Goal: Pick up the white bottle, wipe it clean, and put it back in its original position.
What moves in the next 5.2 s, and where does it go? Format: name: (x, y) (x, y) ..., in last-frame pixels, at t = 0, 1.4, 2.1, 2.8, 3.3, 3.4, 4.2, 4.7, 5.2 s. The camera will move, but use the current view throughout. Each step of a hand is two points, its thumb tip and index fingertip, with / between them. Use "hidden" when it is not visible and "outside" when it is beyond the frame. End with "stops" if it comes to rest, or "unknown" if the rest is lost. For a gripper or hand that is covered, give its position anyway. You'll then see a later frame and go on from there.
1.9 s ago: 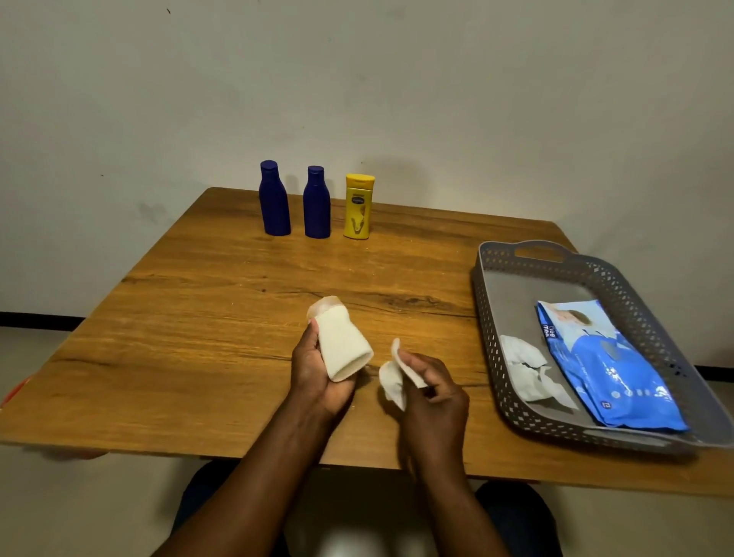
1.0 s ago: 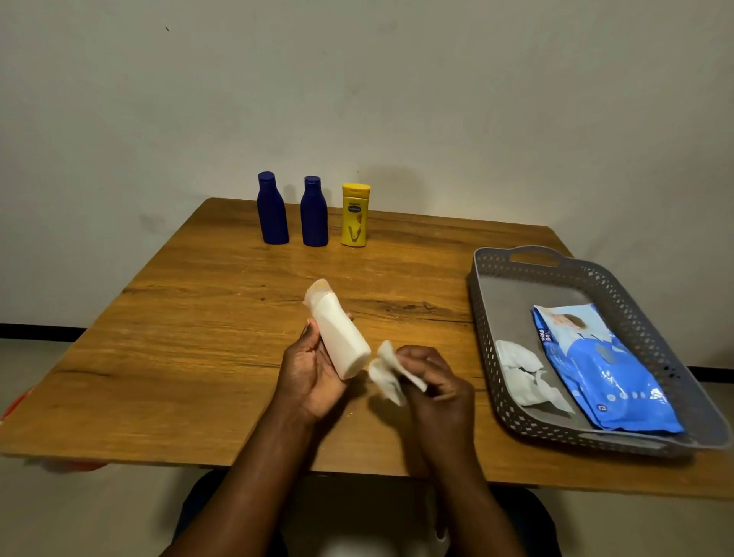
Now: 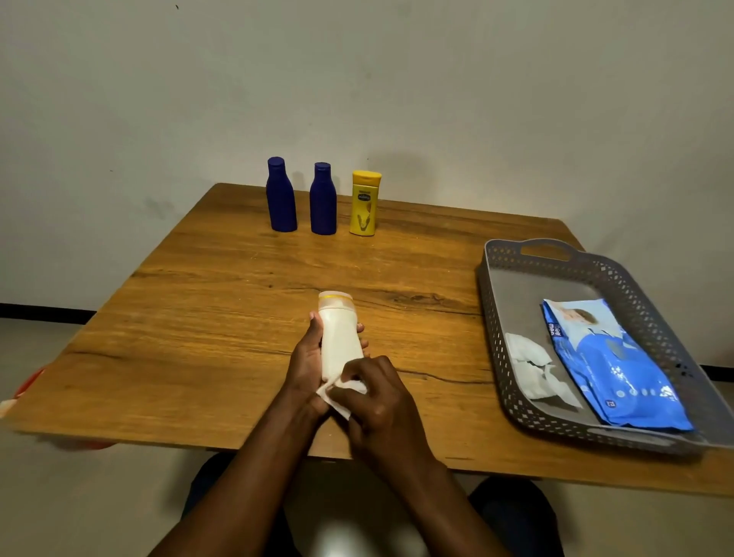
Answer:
white bottle: (339, 335) (333, 320) (368, 329) (369, 329) (369, 327) (369, 327) (370, 323) (366, 322) (367, 315)
white wet wipe: (337, 393) (342, 375) (417, 332) (407, 329) (368, 326) (375, 327) (420, 299) (384, 312) (381, 355)
left hand: (315, 309)/(363, 329) (305, 309)/(335, 317) (373, 345)/(373, 315) (372, 347)/(375, 316) (382, 343)/(392, 312) (375, 336)/(388, 317) (386, 333)/(371, 291) (382, 335)/(372, 288) (376, 343)/(356, 287)
right hand: (342, 400)/(333, 386) (355, 381)/(340, 353) (436, 347)/(423, 312) (421, 342)/(410, 315) (370, 335)/(366, 323) (379, 335)/(378, 321) (436, 302)/(429, 273) (392, 326)/(386, 285) (382, 353)/(375, 332)

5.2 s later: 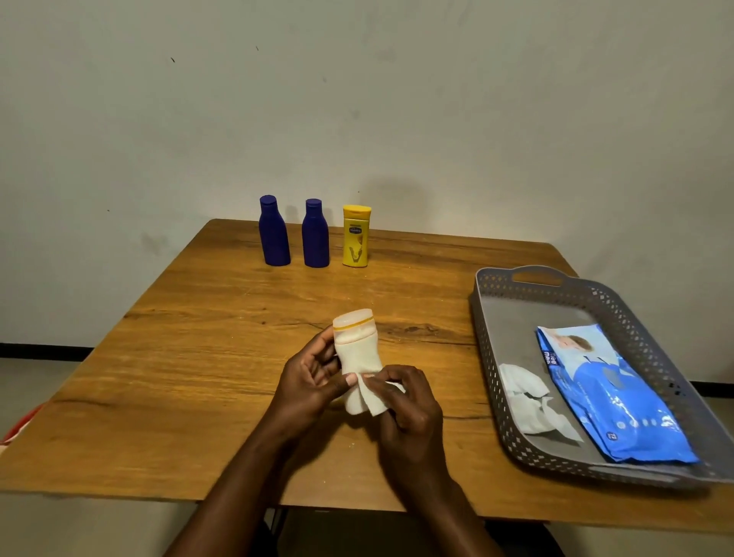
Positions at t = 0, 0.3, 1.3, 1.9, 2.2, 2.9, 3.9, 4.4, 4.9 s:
white bottle: (358, 354) (352, 369) (336, 338) (290, 332) (308, 341) (346, 335) (391, 229) (392, 240) (389, 241)
white wet wipe: (374, 394) (405, 343) (372, 384) (339, 400) (355, 394) (366, 398) stops
left hand: (367, 383)/(346, 324) (344, 366)/(347, 335) (321, 328)/(326, 320) (280, 330)/(264, 302) (300, 342)/(292, 310) (341, 338)/(343, 303) (332, 360)/(334, 347) stops
right hand: (374, 393)/(366, 370) (411, 348)/(407, 323) (370, 391)/(366, 364) (344, 391)/(328, 371) (353, 387)/(355, 370) (343, 352)/(346, 315) (391, 233)/(407, 216) (395, 243)/(402, 228) (395, 246)/(403, 229)

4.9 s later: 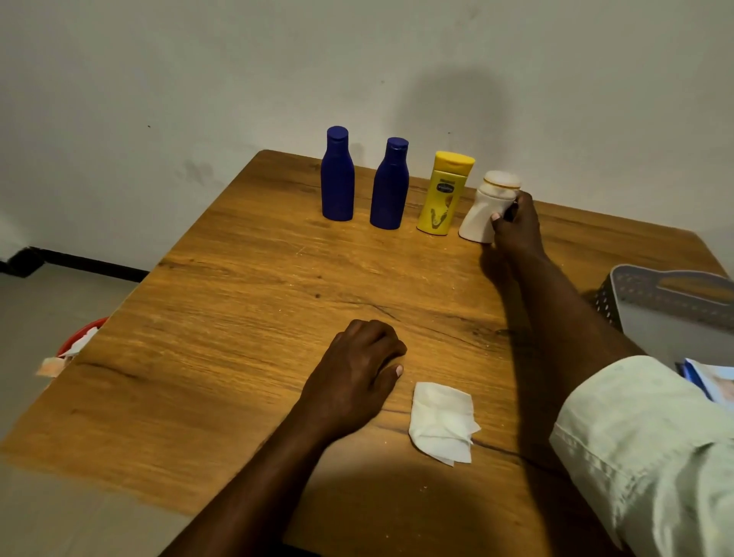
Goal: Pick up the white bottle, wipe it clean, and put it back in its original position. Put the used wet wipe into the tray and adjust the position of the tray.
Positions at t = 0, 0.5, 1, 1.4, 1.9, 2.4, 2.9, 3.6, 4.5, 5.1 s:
white wet wipe: (443, 423) (443, 423) (443, 423) (439, 418) (440, 424) (471, 420) (476, 429) (479, 465) (503, 458) outside
left hand: (401, 365)/(405, 349) (401, 363)/(405, 348) (399, 364)/(402, 353) (403, 368)/(411, 354) (436, 403)/(446, 400) (491, 412)/(486, 407) (464, 440)/(459, 445) (466, 489)/(454, 466) (525, 475)/(462, 457) (637, 554)/outside
right hand: (497, 216)/(510, 193) (506, 229)/(548, 207) (468, 303)/(467, 280) (455, 413)/(464, 369) (463, 412)/(460, 409) (504, 397)/(495, 397) (499, 398)/(496, 396) (519, 425)/(514, 429) (509, 464)/(489, 416) (645, 505)/(642, 509)

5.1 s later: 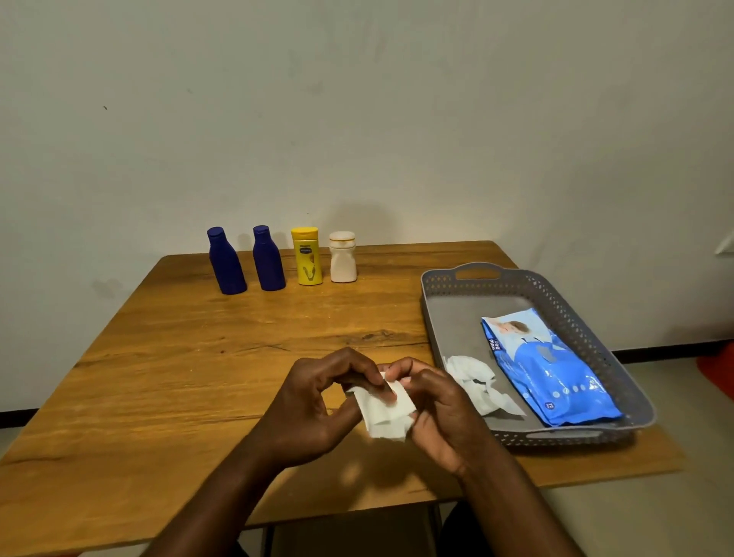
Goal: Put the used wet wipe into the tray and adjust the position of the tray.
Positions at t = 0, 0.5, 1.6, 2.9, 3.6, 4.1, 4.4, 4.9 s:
white wet wipe: (385, 410) (492, 349) (467, 377) (442, 284) stops
gray perforated plastic tray: (525, 350) (525, 350) (524, 351) (522, 355) (517, 346) (498, 295) (484, 274) (473, 275)
left hand: (370, 392)/(386, 375) (431, 387)/(437, 364) (488, 432)/(477, 402) (478, 404)/(453, 365) (467, 404)/(461, 361) (443, 336)/(438, 304) (440, 307)/(434, 281) (437, 301)/(430, 280)
right hand: (395, 380)/(386, 379) (502, 343)/(509, 319) (475, 353)/(485, 331) (618, 406)/(623, 377) (640, 417)/(610, 388) (585, 338)/(579, 323) (559, 298)/(559, 290) (545, 289)/(547, 285)

